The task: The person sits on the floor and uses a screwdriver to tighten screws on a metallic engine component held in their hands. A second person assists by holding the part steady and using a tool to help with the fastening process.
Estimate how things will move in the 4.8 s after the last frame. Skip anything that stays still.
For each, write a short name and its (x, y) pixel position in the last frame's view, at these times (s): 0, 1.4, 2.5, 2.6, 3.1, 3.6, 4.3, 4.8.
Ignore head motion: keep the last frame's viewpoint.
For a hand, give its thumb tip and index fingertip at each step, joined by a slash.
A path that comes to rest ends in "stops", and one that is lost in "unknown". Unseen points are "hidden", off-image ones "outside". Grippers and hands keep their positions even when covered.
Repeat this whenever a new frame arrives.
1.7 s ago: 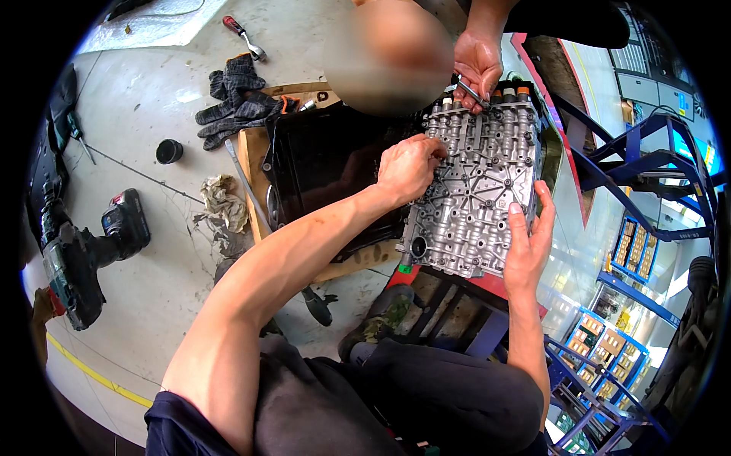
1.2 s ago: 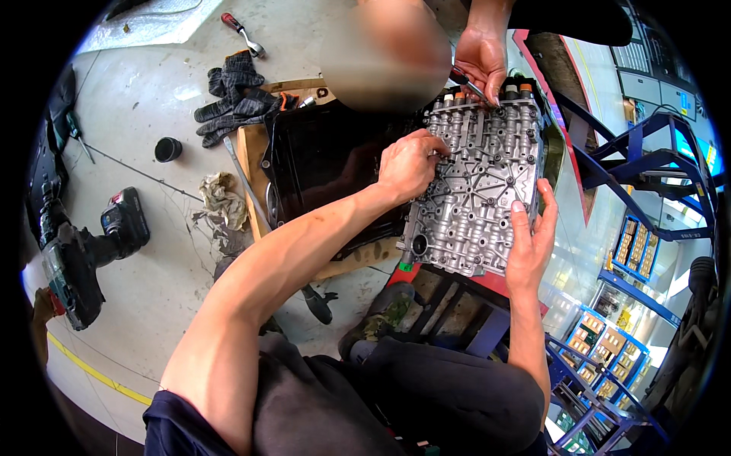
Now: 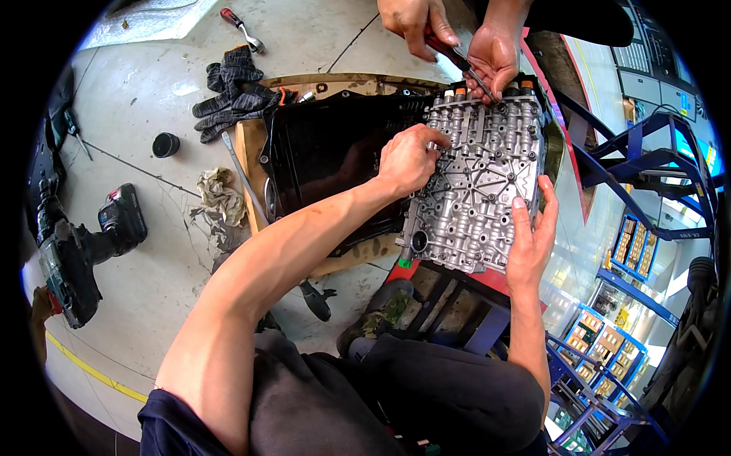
left hand: (445, 154)/(442, 146) (439, 153)/(438, 149) (419, 119)/(407, 117) (421, 117)/(410, 113) (423, 118)/(413, 116) (444, 110)/(433, 103) (453, 128)/(443, 122) (422, 82)/(451, 136)

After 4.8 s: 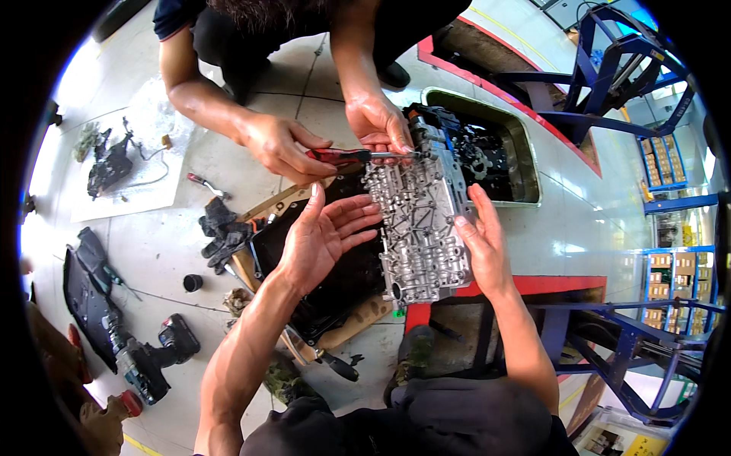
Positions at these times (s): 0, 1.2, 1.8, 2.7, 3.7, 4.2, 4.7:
right hand: (458, 218)/(473, 187) (442, 230)/(458, 194) (443, 230)/(459, 192) (446, 229)/(462, 189) (491, 175)/(466, 182) (440, 122)/(427, 146) (437, 119)/(431, 143)

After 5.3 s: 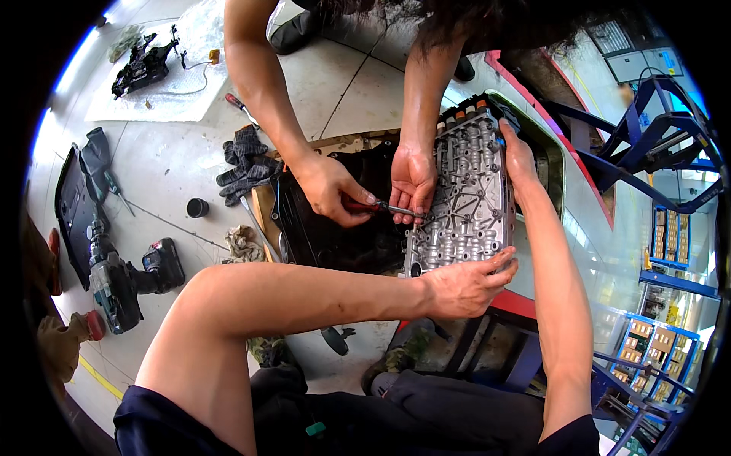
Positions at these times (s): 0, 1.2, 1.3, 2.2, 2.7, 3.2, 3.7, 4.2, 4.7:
left hand: (474, 297)/(484, 281) (493, 288)/(503, 273) (492, 289)/(502, 273) (492, 287)/(504, 272) (495, 287)/(500, 274) (496, 288)/(502, 275) (496, 288)/(502, 275) (493, 292)/(505, 272) (453, 302)/(475, 278)
right hand: (501, 120)/(485, 140) (501, 120)/(484, 138) (500, 120)/(483, 138) (500, 122)/(486, 139) (501, 119)/(483, 138) (502, 121)/(486, 138) (503, 123)/(487, 137) (518, 137)/(493, 141) (494, 147)/(485, 140)

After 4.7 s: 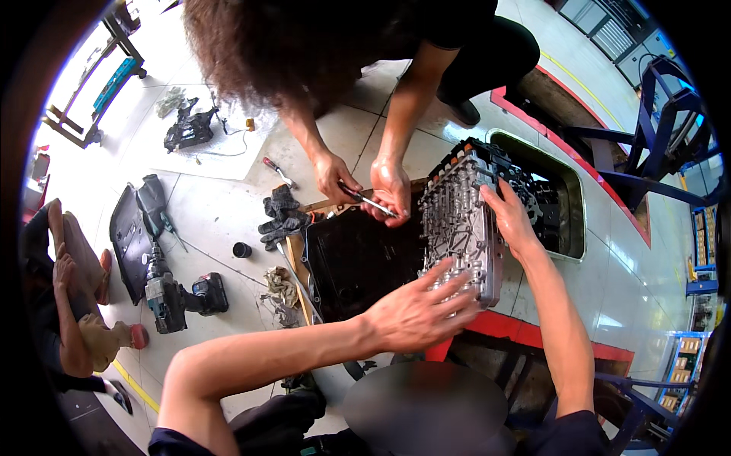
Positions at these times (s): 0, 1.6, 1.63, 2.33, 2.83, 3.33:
silver metal transmission valve body: (461, 230) (459, 237) (458, 237) (461, 239) (452, 242) (452, 242)
left hand: (451, 330)/(469, 307) (313, 337)/(310, 320) (313, 337)/(310, 319) (327, 333)/(325, 315) (345, 196)/(378, 247) (399, 369)/(414, 355)
right hand: (483, 184)/(481, 178) (513, 249)/(512, 231) (513, 248)/(512, 230) (497, 245)/(495, 227) (598, 291)/(567, 252) outside

